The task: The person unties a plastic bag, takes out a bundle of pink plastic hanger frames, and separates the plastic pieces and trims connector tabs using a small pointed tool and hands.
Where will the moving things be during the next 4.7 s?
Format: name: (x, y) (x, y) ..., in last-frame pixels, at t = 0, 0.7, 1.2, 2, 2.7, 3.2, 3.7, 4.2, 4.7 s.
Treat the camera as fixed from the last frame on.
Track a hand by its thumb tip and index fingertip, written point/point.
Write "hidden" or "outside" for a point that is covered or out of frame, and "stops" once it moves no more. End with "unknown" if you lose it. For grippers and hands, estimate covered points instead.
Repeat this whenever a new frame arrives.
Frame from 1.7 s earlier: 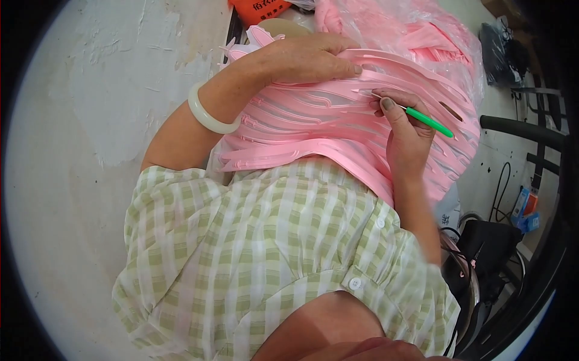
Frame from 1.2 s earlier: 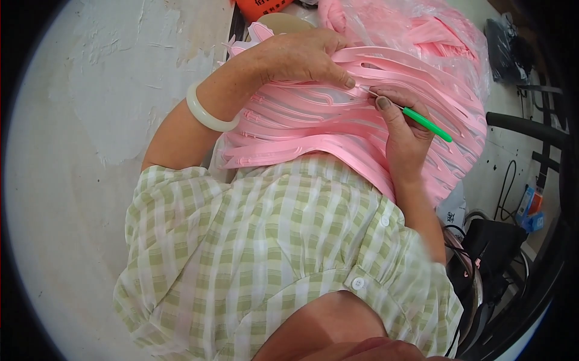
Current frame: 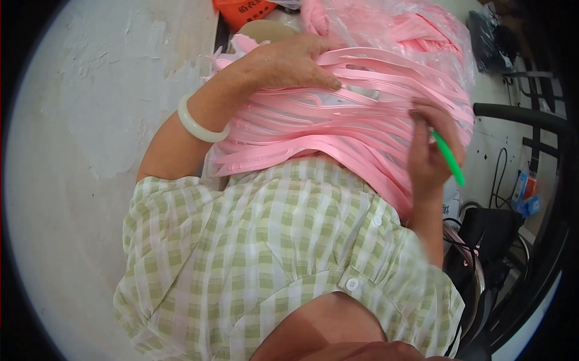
bundle of connected pink strips: (344, 110) (377, 115) (356, 124) (345, 118) (344, 120) (356, 116) (376, 104) (374, 96) (375, 92)
green-handled pointed tool: (445, 152) (511, 164) (517, 171) (414, 130) (395, 143) (457, 167) (529, 181) (520, 155) (487, 131)
left hand: (341, 91)/(341, 65) (347, 84)/(348, 65) (340, 101)/(337, 87) (346, 96)/(348, 92) (348, 101)/(350, 92) (344, 88)/(344, 75) (376, 75)/(357, 49) (366, 56)/(350, 48) (366, 56)/(364, 55)
right hand: (419, 114)/(419, 108) (506, 156)/(504, 160) (501, 139)/(502, 132) (372, 113)/(371, 103) (359, 118)/(360, 110) (435, 128)/(436, 124) (524, 161)/(523, 158) (513, 147)/(513, 150) (477, 106)/(474, 102)

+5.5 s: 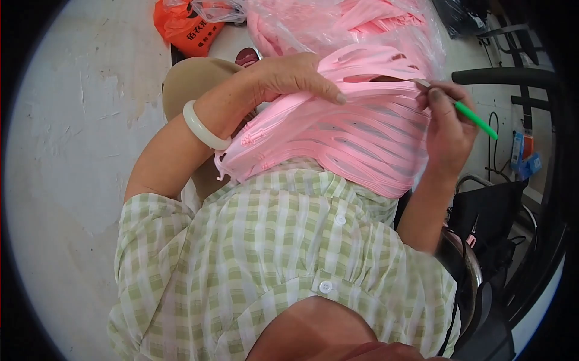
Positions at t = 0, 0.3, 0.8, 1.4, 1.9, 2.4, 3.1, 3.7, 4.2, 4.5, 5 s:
bundle of connected pink strips: (344, 116) (338, 117) (341, 115) (340, 114) (336, 114) (335, 115) (336, 116) (355, 113) (358, 112) (344, 118) (335, 126)
green-handled pointed tool: (469, 114) (426, 120) (417, 122) (416, 130) (412, 132) (411, 133) (385, 145) (520, 123) (507, 108) (452, 164) (398, 158)
left hand: (347, 91)/(350, 80) (342, 94)/(347, 86) (348, 91)/(353, 87) (348, 91)/(353, 86) (344, 92)/(351, 85) (342, 94)/(349, 87) (347, 97)/(348, 89) (337, 92)/(342, 78) (338, 102)/(340, 86) (339, 106)/(343, 94) (336, 117)/(342, 107)
right hand: (435, 91)/(432, 83) (382, 107)/(383, 98) (377, 108)/(377, 99) (373, 113)/(374, 104) (369, 112)/(368, 101) (369, 112)/(369, 103) (361, 113)/(362, 108) (511, 107)/(508, 106) (495, 100)/(498, 107) (415, 136)/(415, 129) (359, 134)/(361, 125)

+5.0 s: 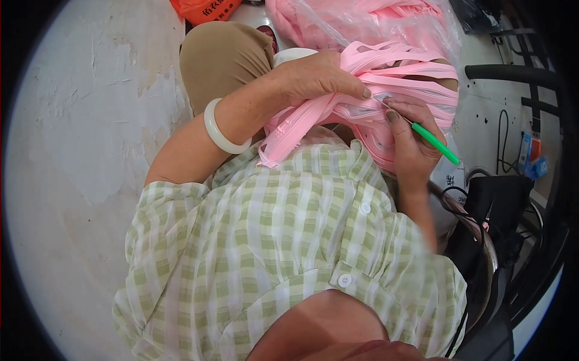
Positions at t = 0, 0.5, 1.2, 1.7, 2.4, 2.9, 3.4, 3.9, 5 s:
bundle of connected pink strips: (364, 105) (364, 107) (383, 103) (379, 101) (371, 100) (370, 100) (371, 99) (383, 102) (368, 107)
green-handled pointed tool: (429, 137) (412, 144) (529, 131) (522, 111) (416, 145) (414, 147) (405, 155) (531, 137) (417, 160)
left hand: (368, 93)/(370, 86) (364, 99)/(367, 80) (365, 88)/(367, 75) (361, 107)/(364, 91) (359, 112)/(365, 91) (360, 112)/(365, 96) (359, 112)/(364, 96) (362, 104)/(371, 89) (349, 127)/(357, 111)
right hand: (389, 113)/(392, 103) (381, 112)/(385, 104) (521, 114)/(519, 113) (514, 105)/(515, 113) (380, 126)/(382, 118) (380, 125)/(383, 117) (381, 125)/(383, 118) (522, 117)/(520, 115) (378, 141)/(379, 134)

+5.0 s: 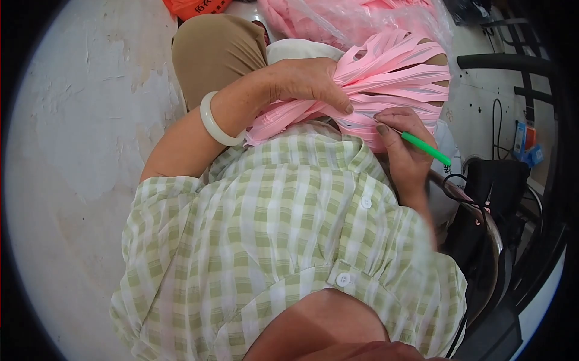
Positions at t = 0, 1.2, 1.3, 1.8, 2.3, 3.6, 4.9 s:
green-handled pointed tool: (420, 144) (451, 152) (501, 145) (537, 118) (441, 144) (413, 142) (422, 144)
left hand: (348, 113)/(355, 99) (352, 102)/(360, 89) (354, 100)/(366, 85) (345, 106)/(354, 88) (356, 109)/(366, 90) (351, 108)/(362, 83) (359, 104)/(367, 88)
right hand: (378, 127)/(380, 119) (422, 114)/(423, 108) (482, 108)/(481, 102) (527, 103)/(528, 111) (402, 120)/(400, 114) (375, 119)/(374, 114) (383, 123)/(381, 117)

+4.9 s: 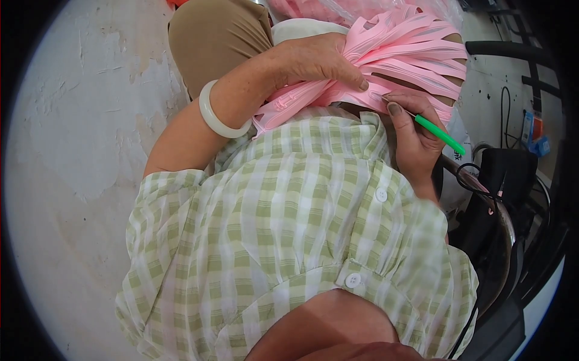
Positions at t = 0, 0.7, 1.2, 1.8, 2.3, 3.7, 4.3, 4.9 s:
bundle of connected pink strips: (378, 72) (378, 74) (376, 74) (376, 74) (378, 74) (384, 56) (390, 62) (397, 75)
green-handled pointed tool: (434, 130) (435, 132) (426, 131) (417, 133) (436, 122) (455, 95) (417, 170) (402, 176)
left hand: (367, 88)/(374, 70) (367, 88)/(377, 68) (365, 89)/(372, 72) (365, 93)/(372, 69) (371, 93)/(379, 69) (372, 46)/(366, 35) (371, 57)/(367, 41) (405, 81)/(389, 54)
right hand: (392, 107)/(390, 100) (392, 106)/(391, 100) (385, 106)/(385, 99) (384, 107)/(385, 104) (397, 107)/(395, 101) (415, 111)/(418, 107) (410, 155)/(409, 143) (407, 162)/(405, 153)

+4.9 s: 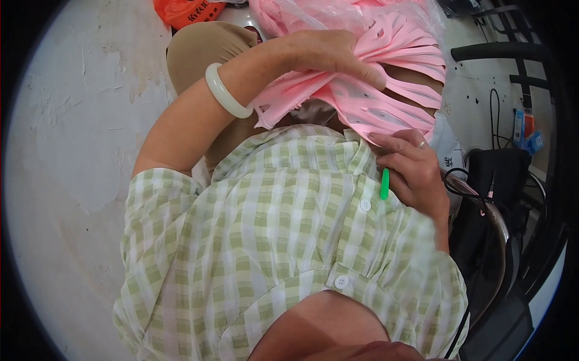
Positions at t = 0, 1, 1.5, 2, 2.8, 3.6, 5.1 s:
bundle of connected pink strips: (375, 86) (376, 101) (373, 96) (371, 94) (381, 85) (378, 76) (348, 78)
green-handled pointed tool: (385, 181) (467, 152) (430, 144) (419, 151) (515, 129) (543, 130) (402, 120)
left hand: (382, 91)/(369, 67) (365, 112)/(354, 95) (365, 109)/(353, 93) (369, 110)/(359, 90) (368, 98)/(358, 84) (351, 107)/(356, 75) (323, 98)/(325, 79)
right hand: (390, 167)/(388, 159) (421, 146)/(424, 137) (386, 127)/(391, 117) (380, 128)/(384, 120) (495, 105)/(493, 103) (532, 106)/(529, 102) (360, 109)/(359, 100)

